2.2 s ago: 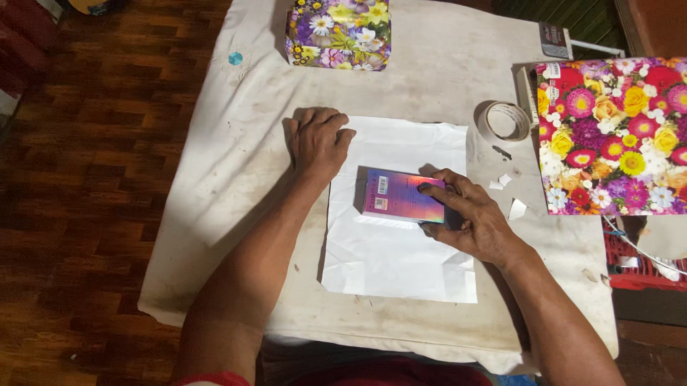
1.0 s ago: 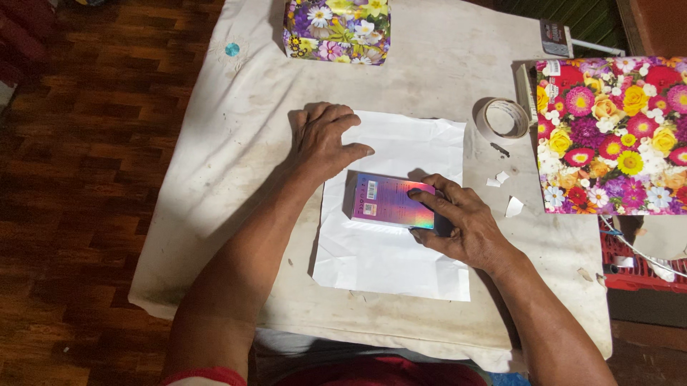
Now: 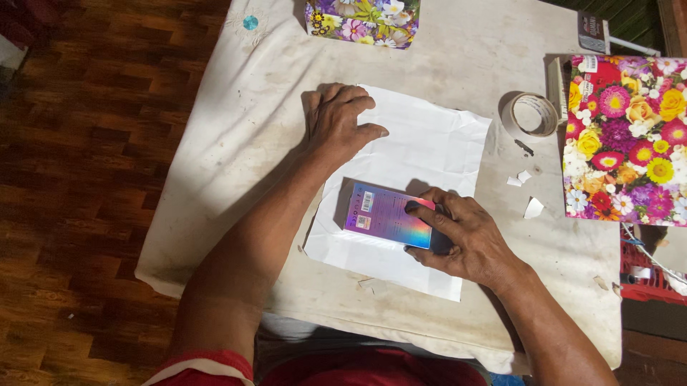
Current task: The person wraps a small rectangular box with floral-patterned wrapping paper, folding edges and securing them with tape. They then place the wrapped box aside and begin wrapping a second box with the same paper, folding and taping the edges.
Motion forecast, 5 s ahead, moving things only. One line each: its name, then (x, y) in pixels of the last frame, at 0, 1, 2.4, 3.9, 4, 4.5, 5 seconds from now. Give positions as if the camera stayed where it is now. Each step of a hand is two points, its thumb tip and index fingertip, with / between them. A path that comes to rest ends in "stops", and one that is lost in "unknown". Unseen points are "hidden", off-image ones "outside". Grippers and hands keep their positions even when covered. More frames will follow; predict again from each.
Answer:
small iridescent purple box: (389, 214) (403, 205) (401, 210) (401, 208) (401, 208) (399, 197) (400, 194)
small floral wrapping sheet with white back: (399, 191) (407, 173) (408, 165) (406, 169) stops
left hand: (382, 138)/(371, 110) (384, 121)/(376, 108) (410, 199)/(405, 189) (408, 202)/(407, 188) (408, 201)/(410, 187) (408, 186)/(407, 179) (407, 187)/(412, 178)
right hand: (413, 253)/(411, 208) (418, 246)/(411, 218) (417, 254)/(423, 244) (421, 241)/(426, 226) (421, 238)/(425, 224) (420, 231)/(420, 211) (415, 223)/(418, 203)

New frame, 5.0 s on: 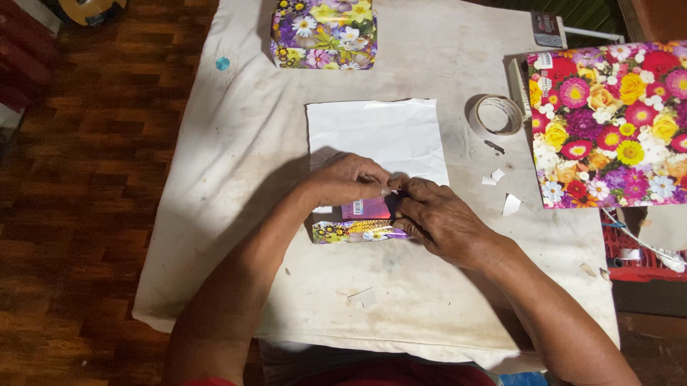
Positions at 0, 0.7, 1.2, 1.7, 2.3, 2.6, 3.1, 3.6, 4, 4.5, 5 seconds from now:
small iridescent purple box: (380, 203) (382, 200) (385, 200) (388, 200) (382, 209) (383, 211) (382, 213) (391, 186) (384, 191) stops
small floral wrapping sheet with white back: (378, 177) (377, 174) (377, 172) (379, 171) (378, 176) (379, 175) (381, 177) (400, 157) (397, 160) (399, 160) (405, 155)
left hand: (386, 195)/(391, 186) (379, 233)/(387, 192) (379, 235)/(386, 189) (388, 182)/(385, 168) (376, 170)/(377, 157) (378, 201)/(376, 183) (375, 217)/(377, 196) (335, 134)/(330, 125) (340, 143)/(330, 130) (340, 143)/(332, 130) (370, 179)/(364, 158)
right hand: (396, 228)/(398, 209) (401, 216)/(410, 206) (412, 248)/(410, 195) (407, 241)/(407, 188) (405, 248)/(394, 199) (406, 249)/(396, 199) (402, 254)/(399, 201) (397, 226)/(408, 174) (395, 232)/(398, 178) stops

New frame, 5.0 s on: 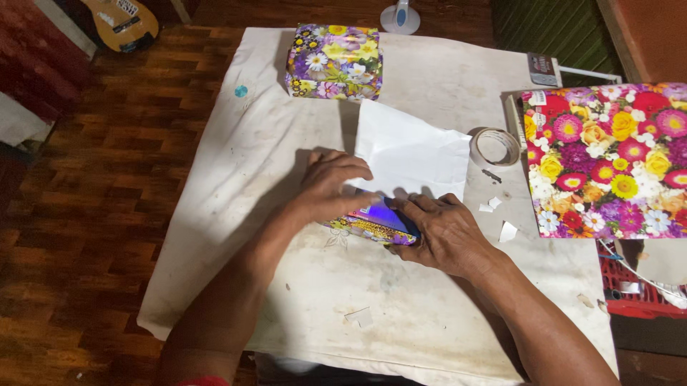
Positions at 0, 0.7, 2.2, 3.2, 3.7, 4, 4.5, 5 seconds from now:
small floral wrapping sheet with white back: (406, 180) (398, 185) (396, 188) (395, 187) (395, 186) (395, 185) (395, 189) (391, 190)
left hand: (371, 202)/(367, 182) (381, 222)/(380, 194) (370, 242)/(364, 232) (371, 236)/(388, 206) (369, 236)/(389, 205) (372, 234)/(389, 203) (374, 234)/(389, 208) (376, 222)/(382, 207)
right hand: (393, 255)/(397, 201) (401, 256)/(401, 204) (404, 244)/(402, 207) (428, 243)/(425, 188) (441, 248)/(426, 199) (432, 248)/(422, 197) (393, 248)/(404, 205) (390, 250)/(405, 210)

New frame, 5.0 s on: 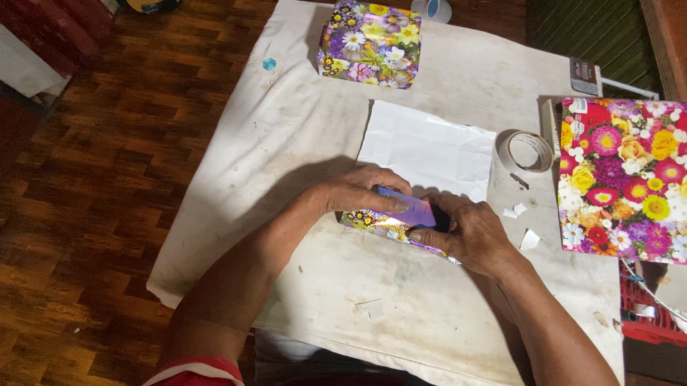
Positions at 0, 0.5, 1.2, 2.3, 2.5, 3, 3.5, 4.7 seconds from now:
left hand: (401, 213)/(406, 198) (380, 229)/(411, 200) (386, 229)/(411, 194) (388, 227)/(412, 200) (387, 226)/(413, 199) (402, 232)/(410, 199) (399, 232)/(411, 197) (394, 230)/(406, 206)
right hand: (411, 243)/(429, 204) (423, 238)/(431, 197) (435, 218)/(432, 199) (426, 258)/(433, 197) (427, 255)/(431, 196) (422, 255)/(432, 196) (424, 252)/(426, 217) (422, 266)/(411, 241)

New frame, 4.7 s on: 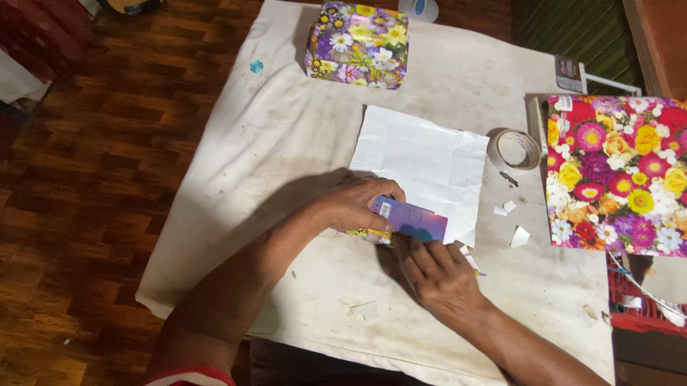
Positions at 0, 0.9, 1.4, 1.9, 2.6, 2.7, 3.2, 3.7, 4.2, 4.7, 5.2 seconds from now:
right hand: (415, 266)/(403, 242) (395, 263)/(390, 240) (428, 274)/(425, 253) (373, 260)/(373, 242) (408, 273)/(407, 248) (422, 277)/(419, 250) (436, 282)/(432, 255) (445, 285)/(440, 255) (425, 281)/(424, 258) (433, 279)/(428, 255) (445, 282)/(440, 252)

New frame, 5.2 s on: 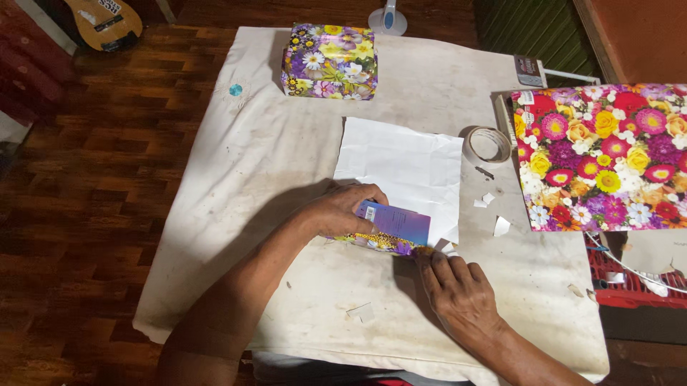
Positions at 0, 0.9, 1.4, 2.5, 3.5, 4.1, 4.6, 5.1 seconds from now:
right hand: (433, 278)/(426, 249) (402, 228)/(414, 211) (397, 229)/(406, 201) (367, 248)/(381, 232) (435, 262)/(440, 241) (414, 263)/(408, 235) (407, 264)/(391, 246) (408, 265)/(387, 241)

